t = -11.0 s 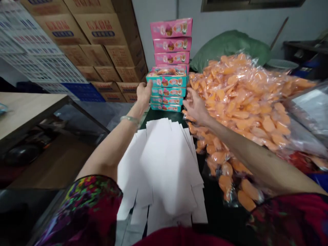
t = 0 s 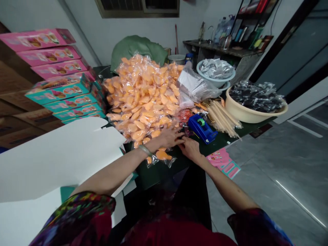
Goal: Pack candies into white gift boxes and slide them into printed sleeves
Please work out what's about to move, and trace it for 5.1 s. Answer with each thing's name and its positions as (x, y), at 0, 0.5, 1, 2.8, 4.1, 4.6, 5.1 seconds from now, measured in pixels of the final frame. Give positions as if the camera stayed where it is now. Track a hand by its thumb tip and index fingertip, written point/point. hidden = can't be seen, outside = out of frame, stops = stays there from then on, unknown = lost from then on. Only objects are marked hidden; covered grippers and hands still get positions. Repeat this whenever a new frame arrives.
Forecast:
white and teal folding gift box: (95, 179) (95, 179) (95, 179) hidden (86, 190) (87, 186) (88, 182)
small red sachet: hidden hidden (176, 123) (92, 196) hidden hidden hidden
gold foil packet: hidden hidden hidden hidden (81, 200) (84, 197) (87, 194)
left hand: (180, 140)/(182, 135) (155, 124)/(164, 122) (156, 126)/(164, 123) unknown
right hand: (179, 143)/(180, 142) (184, 133)/(180, 131) (176, 122)/(177, 124) (204, 104)/(208, 103) (148, 137)/(143, 137) unknown

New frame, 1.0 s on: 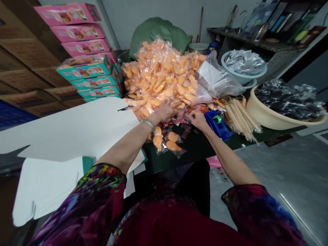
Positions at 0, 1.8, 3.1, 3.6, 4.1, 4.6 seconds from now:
white and teal folding gift box: (102, 150) hidden (108, 161) (114, 158) (119, 155) (118, 156)
small red sachet: (189, 118) (106, 170) hidden hidden hidden hidden
black candy in clear wrapper: hidden hidden hidden hidden (235, 92) (120, 141)
right hand: (189, 116)/(190, 118) (223, 102)/(228, 101) (162, 126)/(158, 125) unknown

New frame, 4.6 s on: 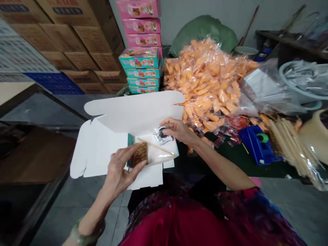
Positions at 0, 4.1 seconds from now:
left hand: (145, 158)/(142, 147) (277, 106)/(283, 101)
right hand: (160, 132)/(159, 127) (277, 105)/(277, 112)

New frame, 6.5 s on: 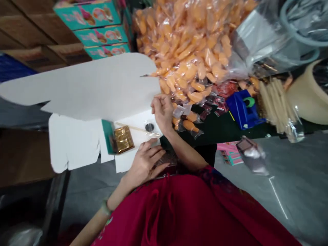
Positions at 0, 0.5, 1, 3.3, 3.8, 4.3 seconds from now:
white and teal folding gift box: (131, 131) (131, 131) (131, 131) (137, 130) stops
small foil tray: (167, 159) (165, 176) (181, 182) (148, 127) (153, 124) (152, 123)
small foil tray: (252, 154) (252, 154) (252, 154) (222, 55) (221, 70) (213, 83)
left hand: (166, 162)/(166, 152) (157, 168)/(162, 165) (181, 180)/(188, 168) (151, 125)/(134, 114) (155, 135)/(156, 123) (156, 132)/(153, 123)
right hand: (154, 96)/(153, 99) (167, 165)/(163, 165) (183, 197)/(181, 178) (234, 63)/(237, 44) (226, 58)/(232, 54) (206, 83)/(219, 69)

